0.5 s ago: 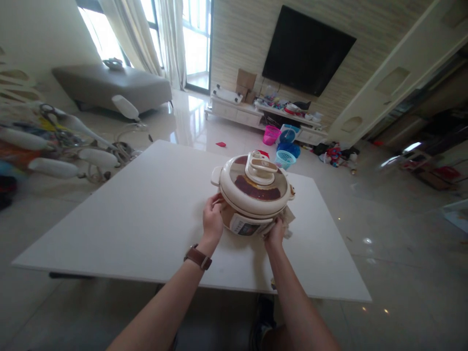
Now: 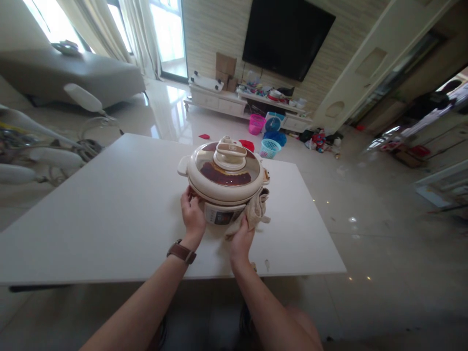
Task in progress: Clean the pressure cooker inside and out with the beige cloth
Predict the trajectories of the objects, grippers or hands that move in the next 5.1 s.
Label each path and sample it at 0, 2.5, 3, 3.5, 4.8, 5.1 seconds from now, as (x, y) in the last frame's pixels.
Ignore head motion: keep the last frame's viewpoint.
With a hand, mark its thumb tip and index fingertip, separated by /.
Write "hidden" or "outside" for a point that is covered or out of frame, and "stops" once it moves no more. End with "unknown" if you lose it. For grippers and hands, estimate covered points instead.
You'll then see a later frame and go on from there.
beige cloth: (253, 212) (256, 213) (256, 213) (256, 212) hidden (261, 205)

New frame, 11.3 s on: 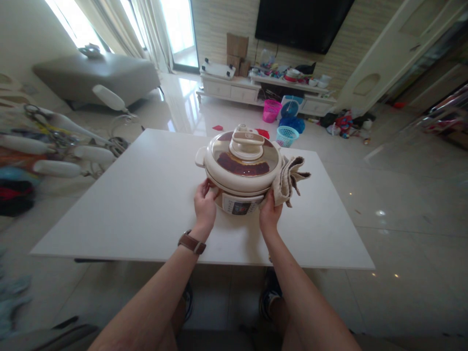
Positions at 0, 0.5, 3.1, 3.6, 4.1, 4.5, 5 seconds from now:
beige cloth: (287, 180) (287, 183) (283, 190) (273, 185) (261, 178) (248, 172) (207, 179)
left hand: (216, 192)/(212, 179) (216, 192)/(211, 179) (216, 192)/(212, 179) (216, 192)/(212, 180) (215, 194)/(213, 180) (193, 191)/(192, 184) (167, 187)/(161, 180)

